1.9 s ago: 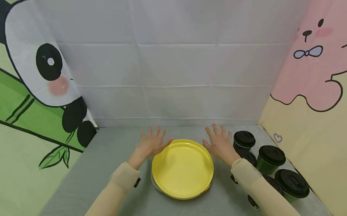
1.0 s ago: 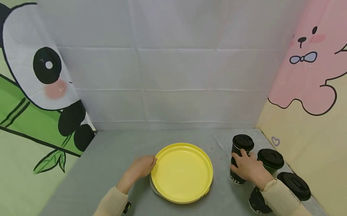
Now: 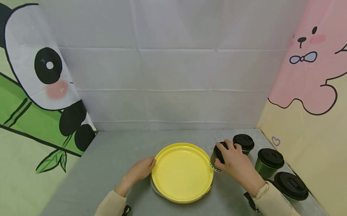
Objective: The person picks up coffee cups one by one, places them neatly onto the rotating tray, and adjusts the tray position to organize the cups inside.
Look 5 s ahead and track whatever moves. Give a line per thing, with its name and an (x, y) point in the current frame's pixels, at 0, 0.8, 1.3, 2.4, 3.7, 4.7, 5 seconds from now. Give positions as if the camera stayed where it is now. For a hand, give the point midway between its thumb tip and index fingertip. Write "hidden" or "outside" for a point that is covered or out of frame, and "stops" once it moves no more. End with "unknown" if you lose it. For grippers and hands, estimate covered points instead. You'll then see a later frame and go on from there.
black lidded coffee cup: (221, 157) (189, 176) (187, 179) (186, 177) (204, 159) stops
black lidded coffee cup: (264, 196) (264, 196) (264, 196) (264, 196) (264, 197) (260, 193) (250, 181)
left hand: (151, 164) (151, 163) (152, 162) (150, 163) (149, 172) (151, 180) (152, 183)
right hand: (212, 151) (178, 172) (176, 178) (174, 177) (243, 174) (245, 185) (237, 175)

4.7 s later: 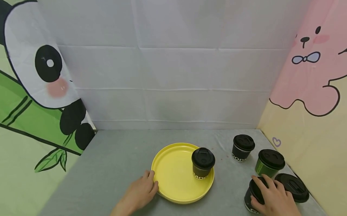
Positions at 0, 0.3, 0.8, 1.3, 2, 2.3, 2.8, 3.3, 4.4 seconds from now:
black lidded coffee cup: (259, 194) (249, 183) (218, 171) (209, 175) (203, 179) (202, 179) (199, 178) (197, 177) (192, 174)
left hand: (152, 179) (153, 182) (152, 183) (154, 188) (155, 190) (155, 190) (156, 190) (156, 188) (154, 183)
right hand: (244, 186) (237, 176) (211, 165) (199, 168) (191, 172) (189, 174) (187, 174) (185, 172) (181, 170)

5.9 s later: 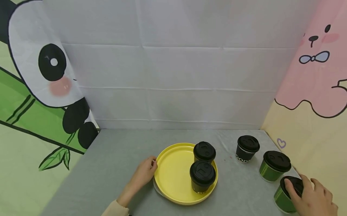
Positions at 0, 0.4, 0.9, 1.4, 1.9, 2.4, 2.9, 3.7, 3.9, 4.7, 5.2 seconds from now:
green cup with black lid: (290, 194) (289, 195) (289, 195) (289, 193) (276, 184) (251, 177) (233, 175) (223, 174) (220, 174) (205, 177) (203, 178)
left hand: (153, 161) (151, 165) (151, 175) (149, 174) (148, 177) stops
right hand: (288, 179) (283, 180) (284, 182) (283, 179) (268, 170) (241, 165) (223, 163) (211, 164) (207, 164) (193, 168) (190, 170)

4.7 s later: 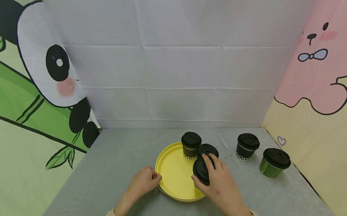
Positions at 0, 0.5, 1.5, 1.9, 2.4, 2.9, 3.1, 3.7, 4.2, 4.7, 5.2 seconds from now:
left hand: (149, 178) (150, 176) (151, 163) (152, 162) (153, 160) (154, 157) (155, 156) (155, 158) (155, 161) (157, 162) (156, 169)
right hand: (193, 165) (190, 167) (187, 171) (186, 170) (185, 170) (188, 170) (199, 165) (258, 150) (267, 151) (273, 151) (271, 153)

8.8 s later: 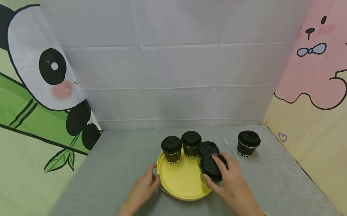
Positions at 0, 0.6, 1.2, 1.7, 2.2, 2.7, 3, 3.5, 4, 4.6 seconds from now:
green cup with black lid: (214, 169) (204, 171) (201, 173) (199, 173) (198, 174) (198, 174) (199, 174) (203, 172) (210, 162) (210, 162)
left hand: (154, 170) (155, 172) (155, 172) (156, 172) (156, 172) (156, 173) (156, 173) (156, 177) (158, 182) (163, 188)
right hand: (203, 166) (196, 167) (194, 169) (193, 170) (193, 172) (192, 171) (193, 170) (196, 169) (206, 165) (222, 159)

